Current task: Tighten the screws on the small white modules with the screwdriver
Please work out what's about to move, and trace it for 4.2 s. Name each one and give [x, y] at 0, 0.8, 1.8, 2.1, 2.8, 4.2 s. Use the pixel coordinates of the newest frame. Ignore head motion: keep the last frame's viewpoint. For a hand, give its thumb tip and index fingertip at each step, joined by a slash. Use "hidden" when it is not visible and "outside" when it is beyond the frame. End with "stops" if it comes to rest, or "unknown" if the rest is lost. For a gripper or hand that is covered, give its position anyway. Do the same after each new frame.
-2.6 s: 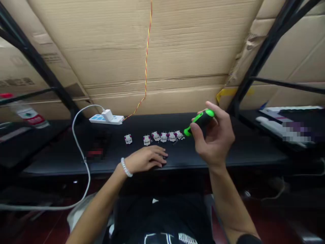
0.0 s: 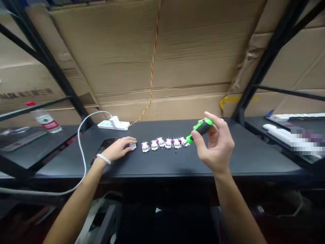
green and black screwdriver: [196, 134] [177, 142] [174, 143] stops
small white and purple module: [133, 145] [163, 163] stops
left hand: [136, 148]/[137, 144] [165, 167]/[168, 155] stops
right hand: [191, 134]/[203, 114] [175, 142]/[178, 124] [173, 145]/[176, 124] [170, 144]/[177, 129] stops

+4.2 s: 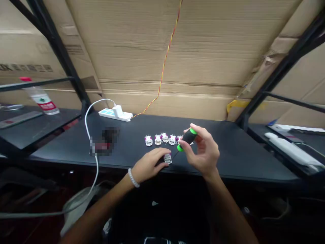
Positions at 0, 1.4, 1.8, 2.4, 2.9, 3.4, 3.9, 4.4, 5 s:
right hand: [180, 143]/[189, 126] [184, 142]/[191, 123] [183, 140]/[188, 126] [191, 139]/[190, 123] [181, 140]/[185, 126] [186, 138]/[188, 121] [189, 137]/[190, 117] [188, 140]/[187, 121] [186, 139]/[188, 124]

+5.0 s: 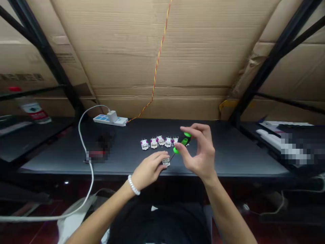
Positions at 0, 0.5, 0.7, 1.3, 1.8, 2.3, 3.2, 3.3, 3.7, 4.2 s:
right hand: [179, 142]/[180, 127] [181, 140]/[181, 122] [183, 140]/[182, 123] [181, 140]/[183, 120] [183, 140]/[181, 121] [179, 141]/[180, 124] [178, 140]/[180, 124] [183, 139]/[181, 121] [183, 140]/[184, 119] [182, 141]/[184, 119]

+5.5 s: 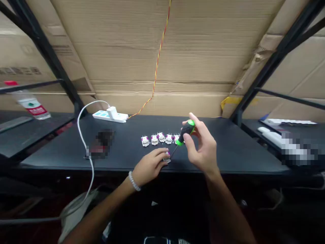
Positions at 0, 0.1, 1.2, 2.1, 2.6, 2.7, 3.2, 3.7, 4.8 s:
green and black screwdriver: [183, 136] [181, 136] [184, 136] [196, 133] [198, 133] [198, 133] [197, 134] [197, 134] [194, 132]
small white and purple module: [167, 157] [167, 157] [167, 159] [164, 158] [160, 154] [160, 154] [159, 154] hidden [157, 157]
left hand: [166, 162]/[170, 158] [166, 162]/[170, 158] [166, 161]/[170, 159] [161, 158]/[166, 162] [156, 156]/[164, 158] [156, 157]/[164, 158] [158, 157]/[162, 159] [161, 157]/[160, 160] [154, 156]/[164, 154]
right hand: [185, 136]/[188, 114] [182, 137]/[186, 115] [183, 135]/[186, 115] [196, 133]/[203, 111] [198, 132]/[204, 111] [197, 132]/[204, 111] [195, 133]/[200, 112] [195, 133]/[199, 113] [192, 132]/[200, 112]

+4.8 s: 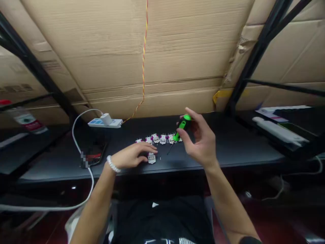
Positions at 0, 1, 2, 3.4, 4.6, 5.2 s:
green and black screwdriver: [180, 131] [163, 139] [148, 141] [149, 139] [160, 138] [157, 139]
left hand: [148, 158]/[158, 154] [154, 162]/[159, 157] stops
right hand: [178, 131]/[183, 110] [162, 139]/[165, 121] [149, 138]/[143, 126] [151, 134]/[142, 121] [162, 137]/[163, 120] [159, 140]/[160, 119]

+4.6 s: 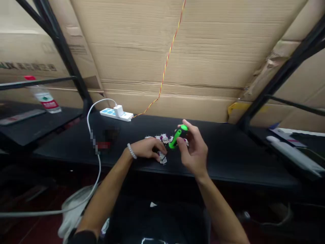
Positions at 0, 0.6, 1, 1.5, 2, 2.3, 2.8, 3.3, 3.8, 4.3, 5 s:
green and black screwdriver: [176, 139] [173, 140] [174, 140] [172, 139] [170, 140] [174, 137] [156, 137] [153, 130] [184, 128] [182, 131] [176, 136]
right hand: [178, 139]/[182, 122] [174, 141]/[180, 120] [180, 141]/[183, 121] [175, 141]/[177, 121] [171, 141]/[171, 122] [176, 135]/[182, 119] [163, 144]/[172, 126] [156, 137]/[153, 129] [182, 123]/[184, 116] [180, 130]/[190, 114] [173, 136]/[180, 120]

